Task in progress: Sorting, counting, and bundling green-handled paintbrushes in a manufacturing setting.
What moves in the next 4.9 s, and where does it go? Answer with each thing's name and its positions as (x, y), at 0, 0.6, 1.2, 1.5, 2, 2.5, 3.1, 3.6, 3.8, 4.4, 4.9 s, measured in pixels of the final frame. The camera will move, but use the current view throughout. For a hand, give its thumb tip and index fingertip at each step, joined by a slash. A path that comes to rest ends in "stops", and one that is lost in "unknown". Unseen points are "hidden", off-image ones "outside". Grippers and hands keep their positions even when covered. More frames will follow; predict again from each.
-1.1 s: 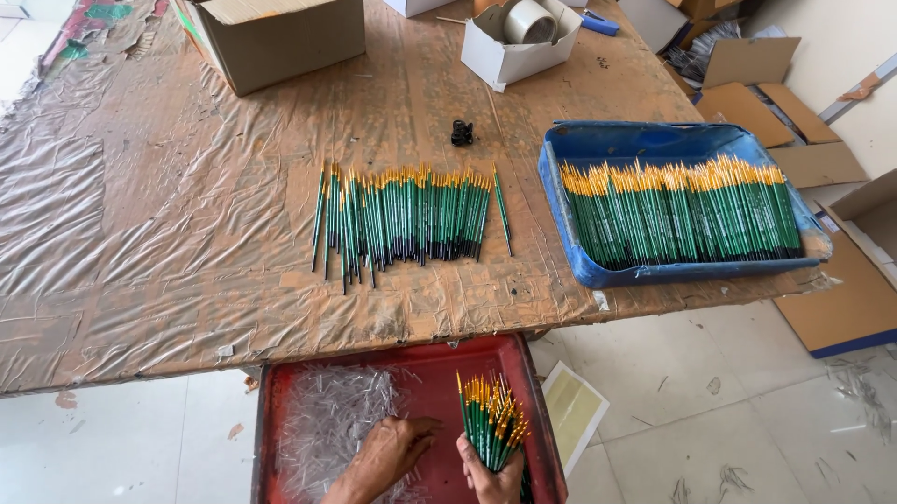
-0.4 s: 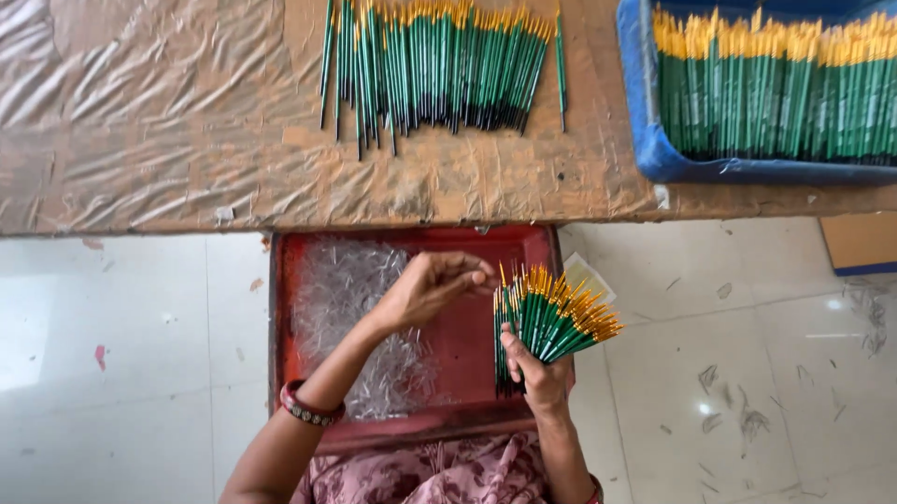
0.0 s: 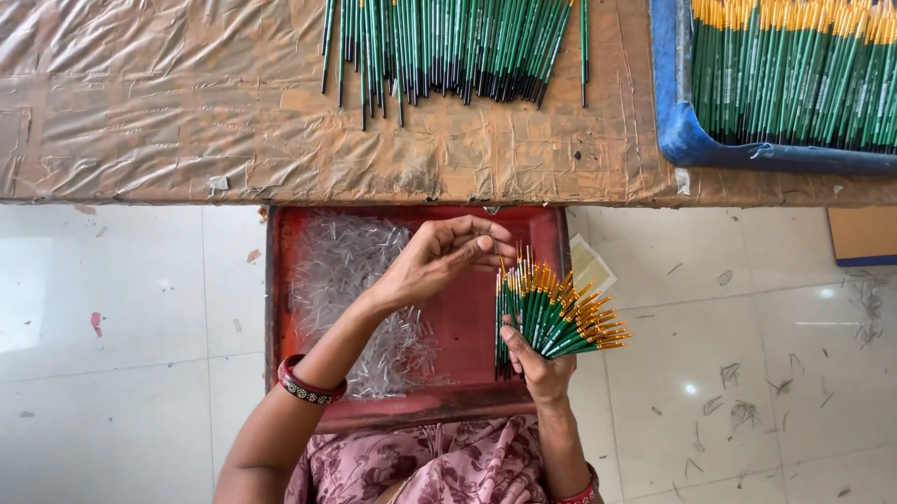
bundle of green paintbrushes: (558, 319) (532, 317) (552, 323) (547, 318) (539, 303) (458, 342) (505, 318) (511, 311) (470, 330) (555, 290) (549, 292)
single green paintbrush: hidden (475, 310) (492, 333) (492, 333) hidden hidden hidden hidden hidden hidden hidden
left hand: (487, 239)/(506, 238) (465, 260)/(470, 248) (485, 252)/(502, 253) (489, 267)/(498, 264) (475, 287)/(474, 276) (392, 258)/(378, 253) (415, 255)/(412, 251) (426, 263)/(436, 255) (407, 251)/(416, 248) (438, 254)/(443, 248) (444, 340)/(454, 336)
right hand: (509, 330)/(516, 318) (504, 320)/(510, 327) (501, 334)/(511, 325) (499, 326)/(508, 320) (508, 305)/(515, 304) (446, 364)/(441, 364) (476, 329)/(470, 331) (480, 324)/(472, 325) (455, 350)/(450, 349) (514, 298)/(511, 297) (515, 292)/(512, 300)

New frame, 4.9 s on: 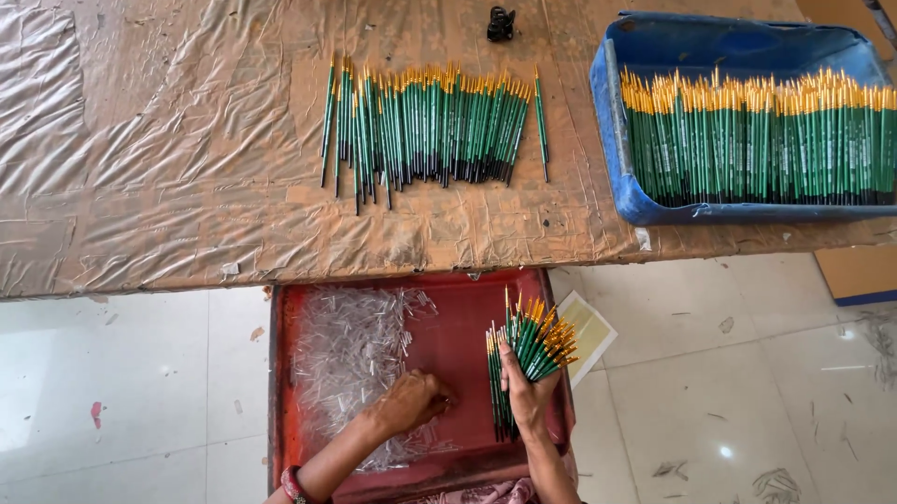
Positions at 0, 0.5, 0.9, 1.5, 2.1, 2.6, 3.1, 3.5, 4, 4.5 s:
bundle of green paintbrushes: (537, 344) (532, 348) (538, 374) (504, 368) (543, 372) (495, 367) (539, 370) (539, 370) (532, 356) (533, 357)
single green paintbrush: hidden hidden (489, 351) (476, 349) (481, 390) hidden hidden hidden hidden hidden
single green paintbrush: hidden hidden hidden hidden hidden (472, 369) (475, 392) (475, 392) hidden hidden
left hand: (443, 402)/(453, 396) (440, 355)/(442, 340) (459, 309)/(473, 304) (461, 316)/(464, 307) (457, 310)/(473, 308) (461, 322)/(462, 315) (462, 318)/(476, 314) (470, 324)/(479, 322) (476, 369)/(470, 357) (422, 322)/(421, 318)
right hand: (505, 347)/(503, 355) (498, 354)/(499, 357) (492, 383)/(497, 376) (486, 373)/(492, 374) (497, 387)/(502, 373) (483, 374)/(491, 370) (493, 383)/(498, 381) (489, 381)/(492, 382) (495, 361)/(496, 367) (502, 361)/(497, 364)

